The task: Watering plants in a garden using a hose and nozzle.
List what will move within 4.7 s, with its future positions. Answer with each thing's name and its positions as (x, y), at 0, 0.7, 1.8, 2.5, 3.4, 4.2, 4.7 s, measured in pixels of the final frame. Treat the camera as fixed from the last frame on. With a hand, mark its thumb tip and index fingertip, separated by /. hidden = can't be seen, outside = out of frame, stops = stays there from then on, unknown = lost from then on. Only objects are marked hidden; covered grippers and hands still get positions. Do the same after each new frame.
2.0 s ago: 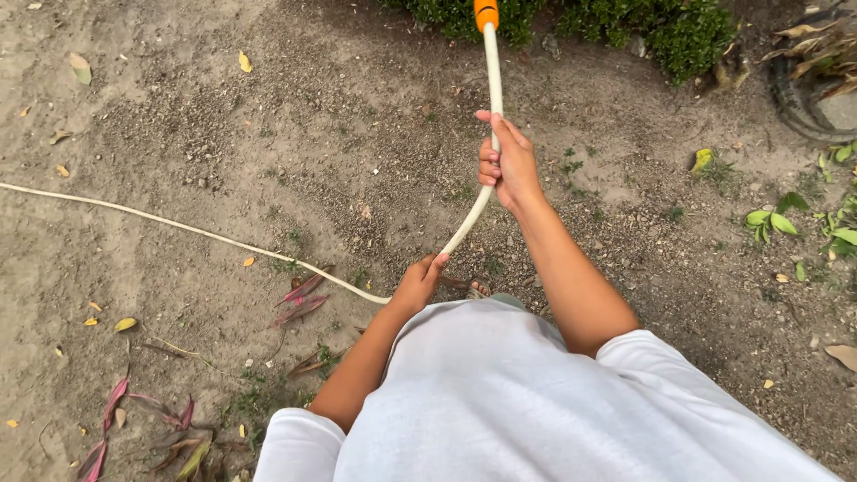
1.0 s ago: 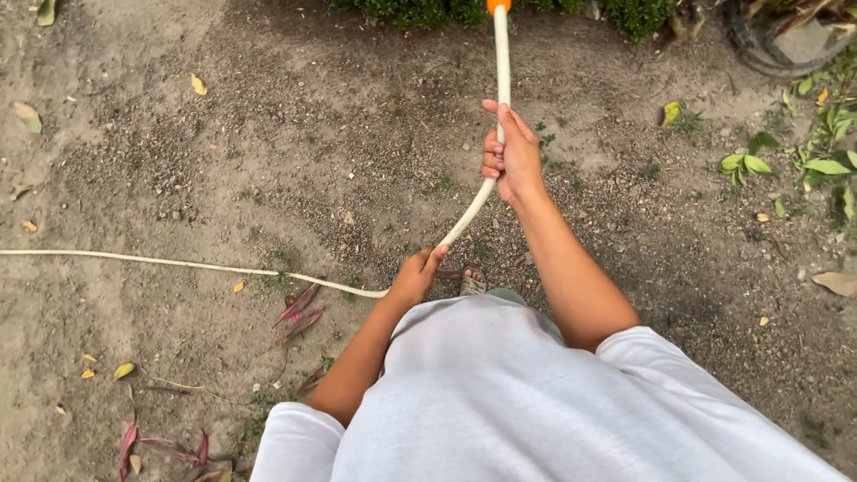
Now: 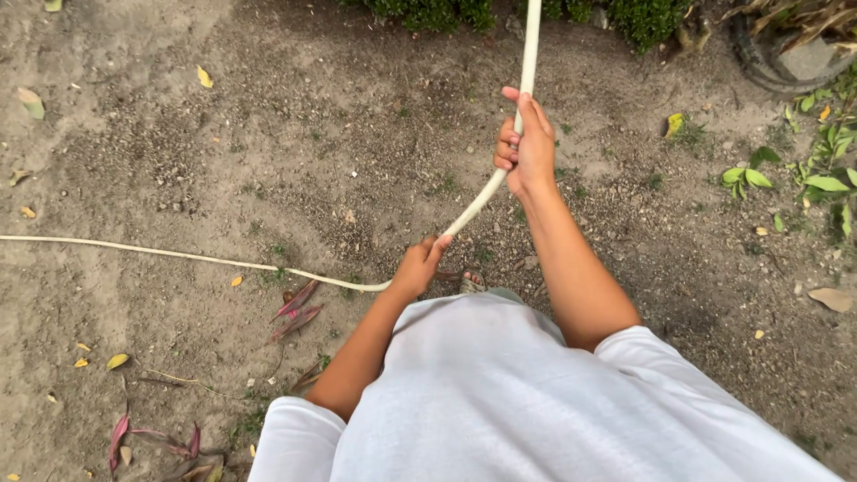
white garden hose with orange nozzle: (478, 204) (478, 196) (502, 195) (498, 220) (514, 215) (528, 205) (512, 223)
left hand: (447, 238)/(443, 254) (447, 226)/(439, 242) (465, 221)/(453, 236) (461, 250)/(453, 265) (474, 241)/(461, 252) (486, 226)/(469, 240) (472, 248)/(460, 261)
right hand: (525, 96)/(501, 93) (547, 87)/(518, 76) (595, 89)/(568, 76) (557, 131)/(537, 130) (594, 123)/(568, 118) (641, 111)/(612, 96) (586, 134)/(564, 133)

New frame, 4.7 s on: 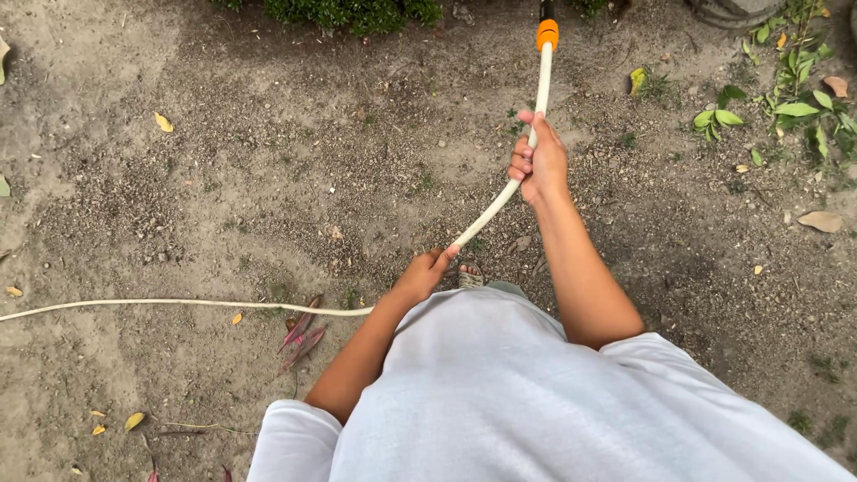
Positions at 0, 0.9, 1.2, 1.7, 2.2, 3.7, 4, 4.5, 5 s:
white garden hose with orange nozzle: (489, 214) (465, 210) (451, 217) (421, 225) (440, 221) (415, 225) (394, 234) (404, 221) (436, 214)
left hand: (455, 247)/(447, 260) (436, 247)/(430, 258) (426, 256)/(425, 272) (407, 268)/(411, 283) (418, 260)/(418, 279) (403, 267)/(409, 280) (391, 276)/(400, 284) (393, 262)/(400, 273) (415, 253)/(415, 265)
right hand: (543, 114)/(521, 117) (504, 100)/(481, 100) (478, 109)/(459, 114) (422, 114)/(404, 122) (465, 111)/(445, 115) (408, 116)/(391, 124) (367, 128)/(352, 138) (398, 106)/(379, 112) (461, 103)/(441, 106)

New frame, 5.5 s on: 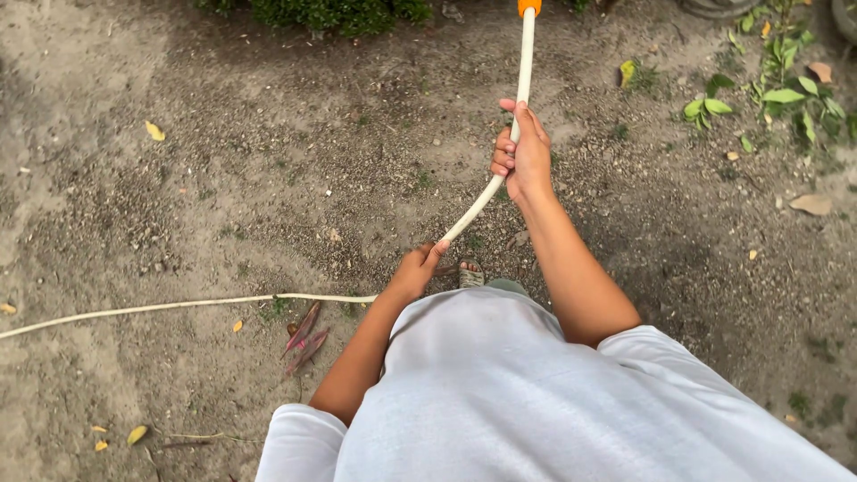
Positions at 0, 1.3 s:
white garden hose with orange nozzle: (475, 209) (497, 195)
left hand: (445, 243)/(439, 257) (459, 222)/(446, 236)
right hand: (524, 105)/(502, 105) (593, 92)/(565, 77)

